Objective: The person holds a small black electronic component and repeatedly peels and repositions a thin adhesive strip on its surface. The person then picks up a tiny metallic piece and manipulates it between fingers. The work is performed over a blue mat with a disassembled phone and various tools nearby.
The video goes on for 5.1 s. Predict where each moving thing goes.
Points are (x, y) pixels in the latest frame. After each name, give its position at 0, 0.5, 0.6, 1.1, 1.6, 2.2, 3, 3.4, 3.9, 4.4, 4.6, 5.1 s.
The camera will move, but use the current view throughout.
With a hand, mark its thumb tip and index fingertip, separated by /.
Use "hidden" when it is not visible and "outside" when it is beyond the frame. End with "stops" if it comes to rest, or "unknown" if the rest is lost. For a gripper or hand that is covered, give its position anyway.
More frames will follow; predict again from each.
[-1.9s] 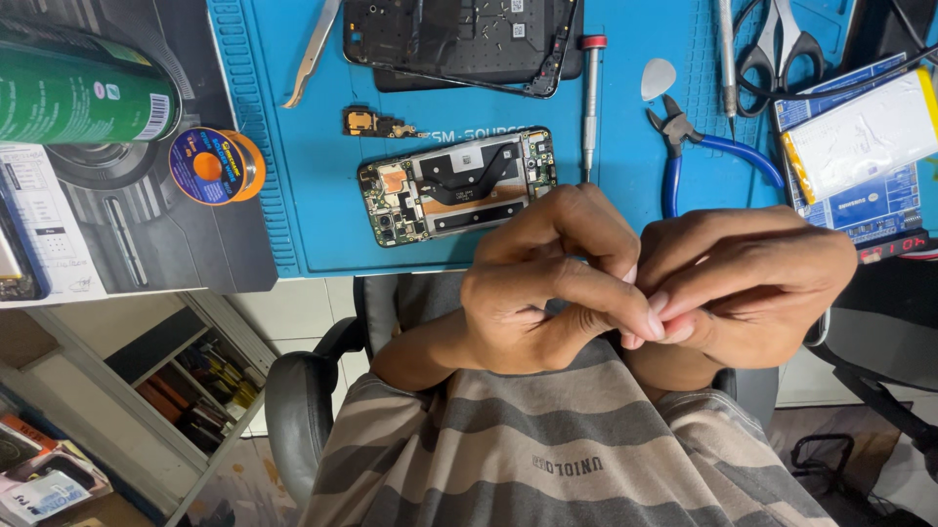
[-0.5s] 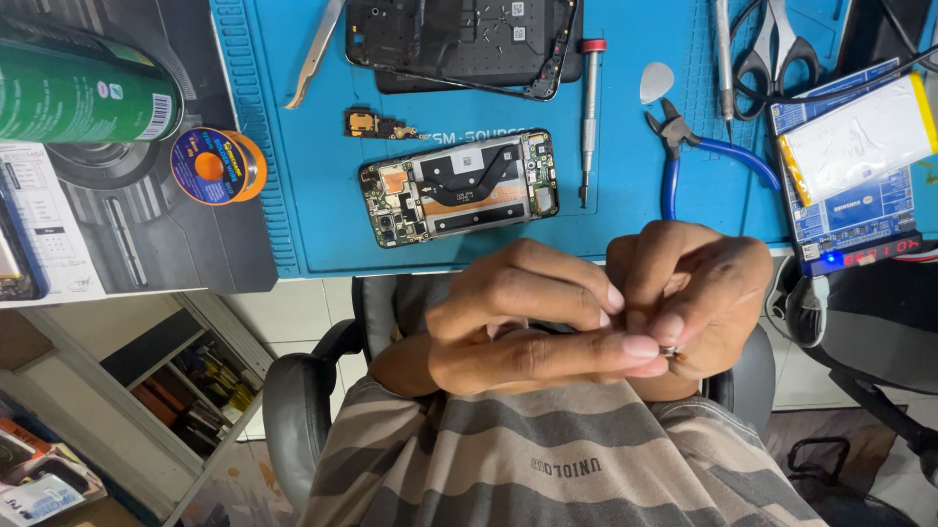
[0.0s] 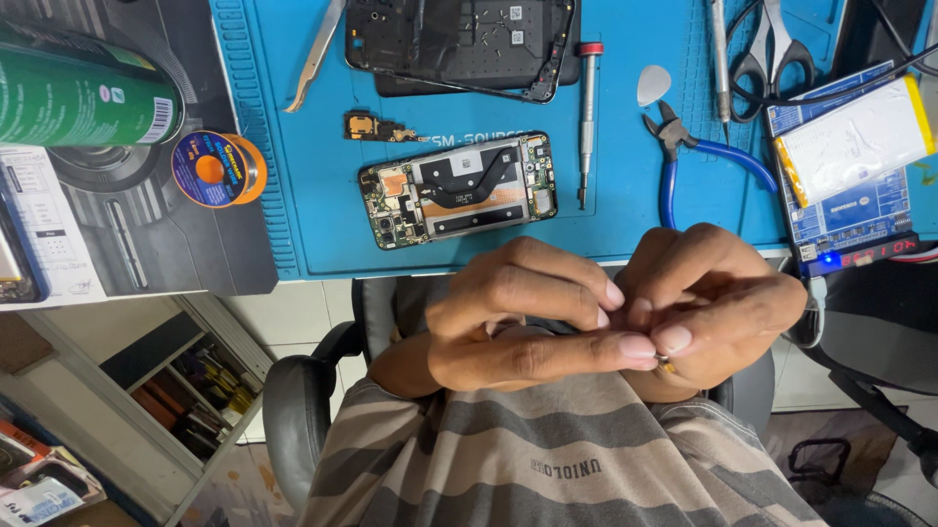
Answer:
tiny black and metallic component with flex strip: (664, 359) (658, 349) (657, 350) (651, 345) (649, 342) (643, 347) (630, 330) (630, 340) (633, 354) (627, 343) (626, 335) (630, 328)
left hand: (634, 363)/(637, 346) (644, 345)/(634, 333) (642, 346)/(632, 335) (639, 334)/(629, 330) (640, 328)/(634, 326) (651, 376)/(636, 326) (635, 353)/(625, 339) (635, 364)/(637, 362) (620, 368)/(628, 377) (616, 362)/(623, 360) (620, 345)/(625, 351) (614, 336)/(624, 347)
right hand: (666, 343)/(673, 329) (642, 329)/(665, 319) (642, 328)/(663, 315) (647, 338)/(651, 311) (656, 342)/(654, 315) (646, 339)/(659, 303) (651, 342)/(648, 299) (640, 342)/(638, 304) (643, 358)/(644, 321) (644, 351)/(640, 310) (642, 340)/(637, 301) (649, 332)/(646, 296)

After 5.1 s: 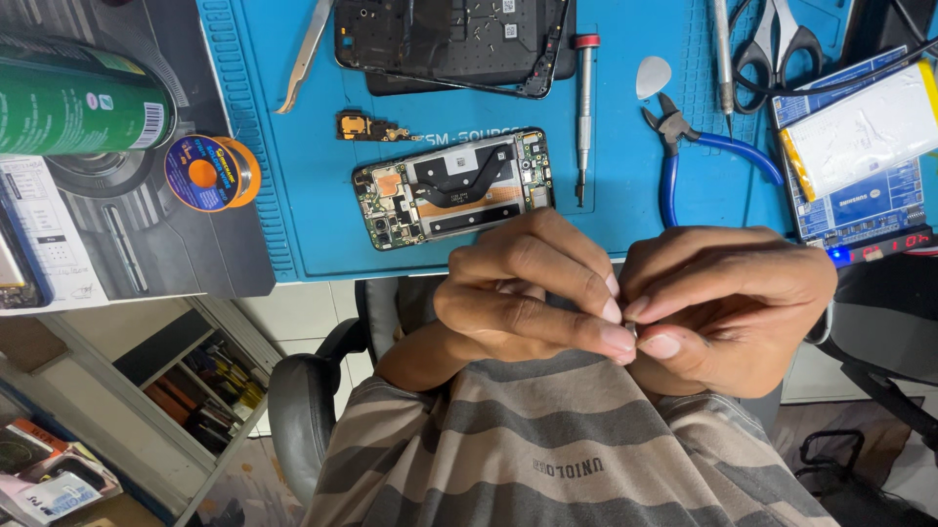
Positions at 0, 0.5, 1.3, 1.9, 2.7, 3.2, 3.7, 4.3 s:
tiny black and metallic component with flex strip: (632, 329) (635, 326) (645, 343) (654, 351) (662, 353) (665, 357) (666, 348) (670, 356)
left hand: (614, 339)/(624, 350) (634, 361)/(630, 341) (644, 360)/(642, 364) (643, 340)/(654, 374) (645, 335)/(661, 371) (651, 338)/(666, 376) (645, 330)/(670, 376) (647, 343)/(671, 381)
right hand: (651, 333)/(649, 295) (651, 329)/(653, 289) (676, 346)/(659, 306) (699, 362)/(665, 321) (686, 353)/(677, 317) (679, 353)/(679, 324) (697, 353)/(684, 322) (692, 357)/(684, 326)

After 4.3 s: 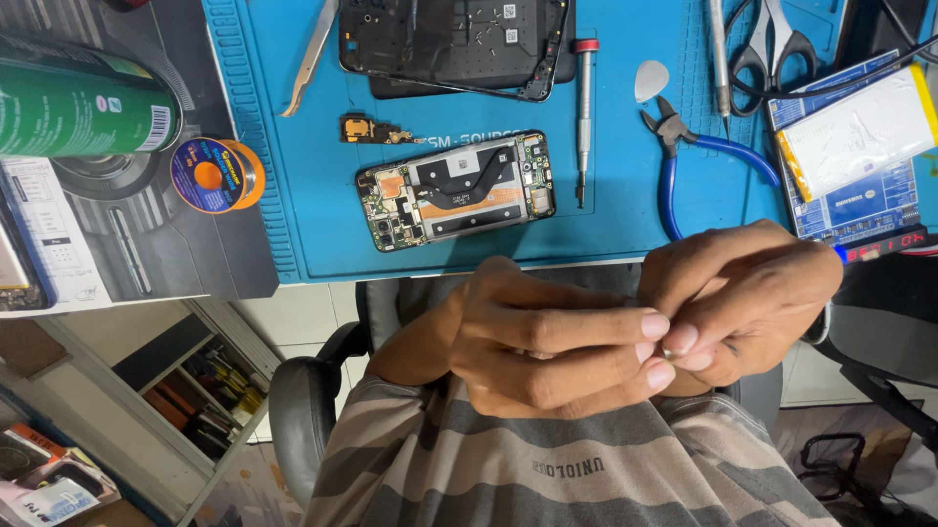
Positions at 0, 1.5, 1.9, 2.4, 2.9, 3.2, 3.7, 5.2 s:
tiny black and metallic component with flex strip: (667, 353) (668, 352) (671, 351) (666, 350) (648, 352) (642, 356) (635, 349) (650, 353)
left hand: (644, 341)/(667, 377) (650, 331)/(666, 371) (653, 330)/(674, 370) (651, 325)/(667, 368) (638, 347)/(647, 370) (639, 365)/(638, 369) (639, 363)/(628, 362) (639, 349)/(643, 375)
right hand: (689, 355)/(681, 324) (699, 359)/(683, 333) (696, 353)/(685, 328) (690, 347)/(681, 324) (662, 346)/(668, 318) (657, 348)/(659, 316) (652, 345)/(656, 311) (665, 354)/(670, 321)

